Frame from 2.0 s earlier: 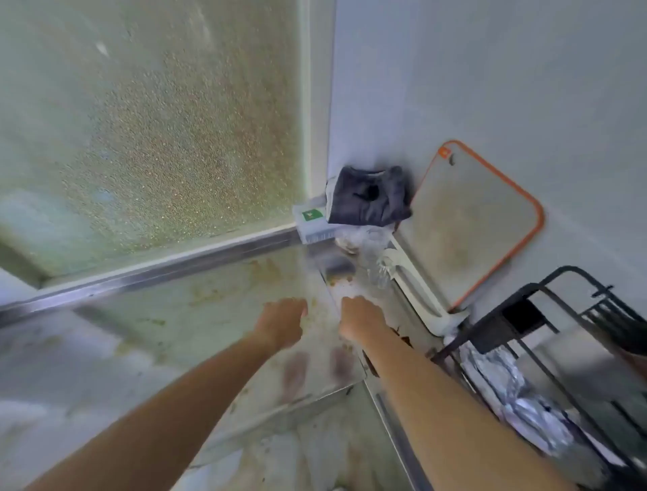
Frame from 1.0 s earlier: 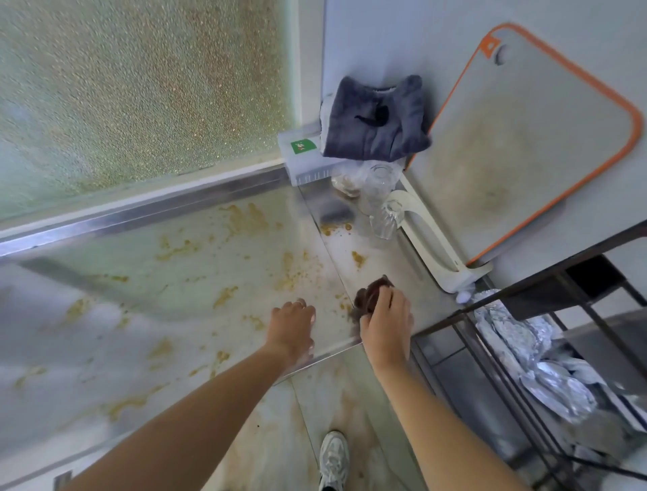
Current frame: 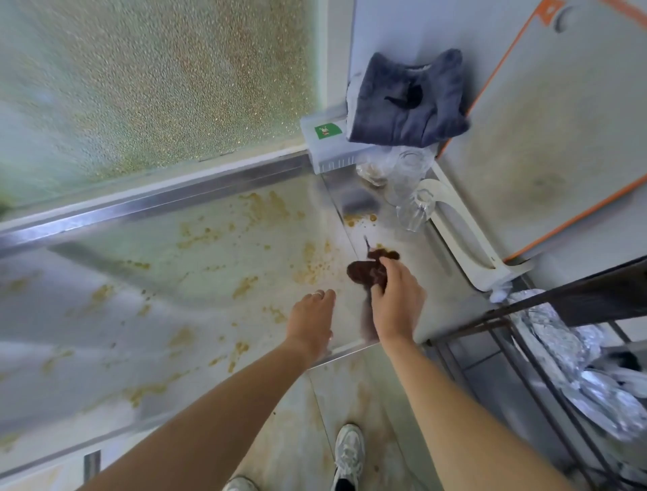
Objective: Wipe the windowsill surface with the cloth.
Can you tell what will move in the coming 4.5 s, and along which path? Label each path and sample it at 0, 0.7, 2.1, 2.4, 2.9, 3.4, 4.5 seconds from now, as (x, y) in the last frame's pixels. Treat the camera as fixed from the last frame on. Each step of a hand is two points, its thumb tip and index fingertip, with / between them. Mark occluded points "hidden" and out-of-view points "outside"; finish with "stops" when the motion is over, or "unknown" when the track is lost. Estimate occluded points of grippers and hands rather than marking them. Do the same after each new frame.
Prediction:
dark brown cloth: (373, 272) (383, 249) (366, 208) (347, 216) (376, 226) (337, 217) (346, 258)
left hand: (329, 330)/(329, 301) (324, 337)/(328, 298) (322, 331)/(326, 297) (319, 266)/(323, 254) (302, 253)/(312, 237) (306, 258)/(311, 237) (283, 316)/(280, 279)
right hand: (378, 287)/(384, 263) (362, 264)/(391, 242) (355, 225)/(369, 200) (347, 236)/(344, 217) (365, 239)/(380, 221) (331, 235)/(330, 212) (334, 275)/(342, 250)

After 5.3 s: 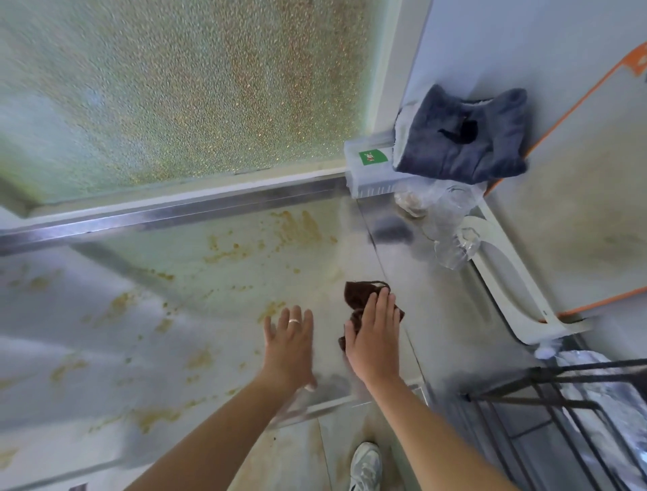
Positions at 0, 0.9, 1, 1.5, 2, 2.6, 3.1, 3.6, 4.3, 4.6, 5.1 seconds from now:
dark brown cloth: (369, 306) (339, 300) (341, 279) (287, 228) (318, 239) (250, 233) (269, 275) (258, 307) (330, 334) (263, 351) (195, 382)
left hand: (316, 380)/(304, 308) (276, 293)/(278, 275) (269, 278)/(270, 264) (248, 274)/(251, 267) (238, 274)/(244, 263) (176, 289)/(181, 267) (206, 305)/(212, 291) (229, 337)/(223, 302) (219, 359)/(230, 339) (205, 361)/(219, 341) (168, 353)/(183, 325)
right hand: (351, 319)/(377, 295) (331, 312)/(346, 287) (332, 290)/(347, 267) (281, 241)/(284, 217) (319, 242)/(319, 224) (245, 245)/(235, 226) (287, 284)/(273, 266) (260, 334)/(243, 310) (316, 359)/(325, 326) (249, 379)/(254, 340) (207, 380)/(189, 369)

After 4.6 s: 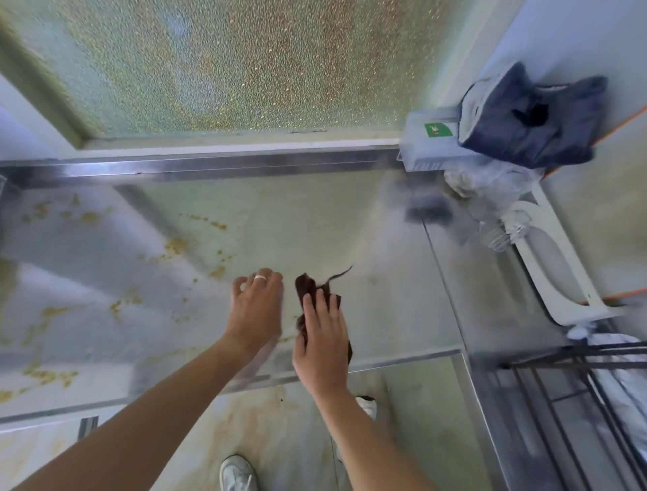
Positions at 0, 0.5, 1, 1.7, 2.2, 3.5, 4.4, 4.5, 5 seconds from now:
dark brown cloth: (318, 305) (259, 324) (349, 281) (277, 281) (286, 263) (257, 205) (241, 193) (228, 193) (135, 221)
left hand: (264, 308)/(277, 290) (236, 294)/(248, 270) (298, 349)/(296, 275) (295, 331)/(268, 258) (280, 300)/(269, 252) (282, 215)/(275, 187) (262, 201)/(257, 175) (249, 198)/(241, 174) (158, 223)/(147, 203)
right hand: (304, 329)/(310, 294) (270, 324)/(254, 312) (339, 299)/(353, 270) (277, 299)/(270, 267) (303, 227)/(298, 236) (302, 222)/(305, 202) (303, 226)/(307, 207) (303, 226)/(307, 207) (295, 227)/(304, 215)

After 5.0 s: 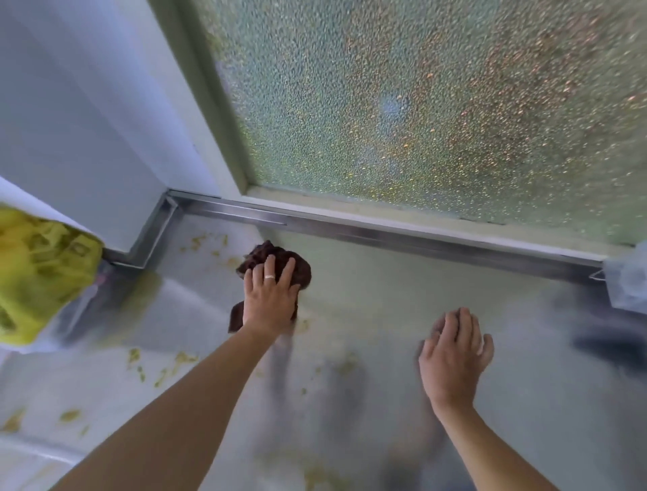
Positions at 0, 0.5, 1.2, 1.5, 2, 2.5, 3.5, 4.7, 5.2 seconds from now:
dark brown cloth: (272, 278) (348, 330) (264, 304) (353, 376) (244, 348) (376, 463) (190, 368) (233, 264) (202, 229)
left hand: (293, 286)/(287, 261) (380, 364)/(370, 332) (290, 310)/(294, 285) (384, 430)/(385, 394) (257, 370)/(262, 344) outside/(399, 477) (193, 382)/(205, 355) (238, 280)/(248, 267) (214, 239)/(207, 216)
right hand: (442, 339)/(453, 322) (427, 337)/(449, 319) (426, 400)/(442, 371) (423, 398)/(442, 370) (424, 405)/(438, 377) (438, 427)/(436, 397) (323, 381)/(336, 357) (314, 332)/(326, 323) (312, 333)/(326, 321)

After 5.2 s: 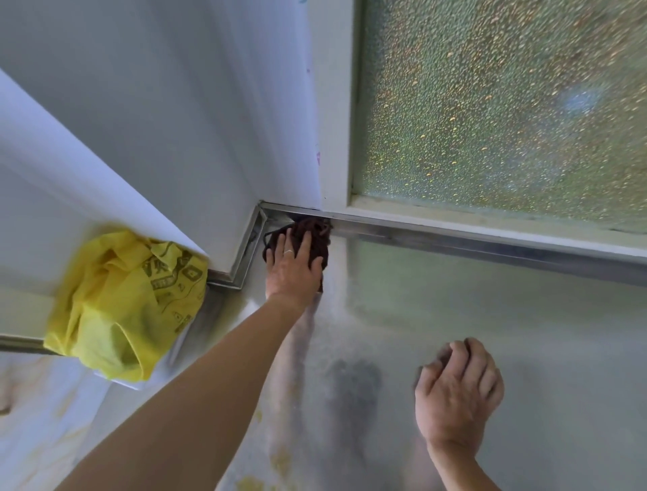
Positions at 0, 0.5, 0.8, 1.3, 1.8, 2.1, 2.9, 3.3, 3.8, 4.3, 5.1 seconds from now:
dark brown cloth: (300, 245) (272, 281) (260, 326) (235, 336) (320, 403) (259, 402) (296, 460) (100, 455) (142, 451) (302, 483) outside
left hand: (316, 256)/(304, 230) (286, 294)/(274, 267) (266, 345)/(265, 316) (250, 359)/(249, 322) (315, 438)/(332, 413) (249, 427)/(266, 402) (285, 479)/(302, 457) (95, 479)/(110, 448) (155, 485)/(163, 450) outside outside
right hand: (445, 366)/(459, 351) (446, 368)/(457, 354) (450, 370)/(456, 363) (421, 397)/(443, 374) (420, 401)/(442, 377) (418, 420)/(438, 391) (402, 467)/(410, 428) (390, 477)/(408, 435) (391, 477)/(406, 439) (396, 476)/(402, 440) outside/(468, 476)

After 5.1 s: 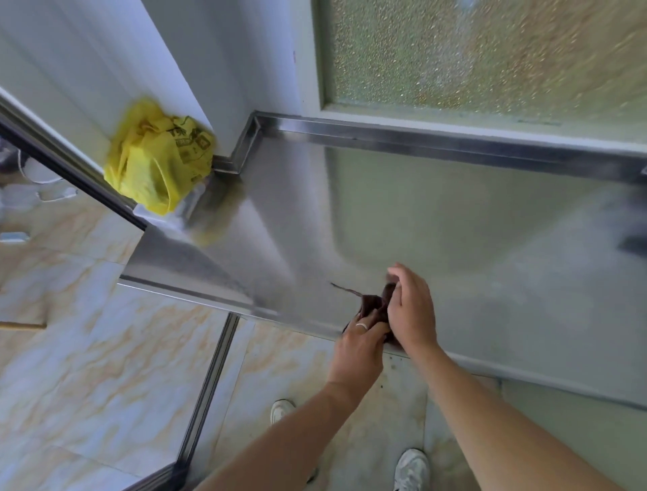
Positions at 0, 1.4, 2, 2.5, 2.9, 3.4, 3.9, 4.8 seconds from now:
dark brown cloth: (376, 312) (485, 315) (537, 270) (598, 423) (532, 252) outside outside outside
left hand: (377, 338)/(390, 334) (472, 349)/(496, 330) (522, 298)/(541, 274) (582, 414)/(634, 442) (538, 253)/(526, 220) outside outside outside
right hand: (403, 287)/(391, 273) (520, 337)/(512, 331) (617, 360)/(610, 345) outside outside (636, 346)/(643, 341) (638, 342)/(641, 338) outside

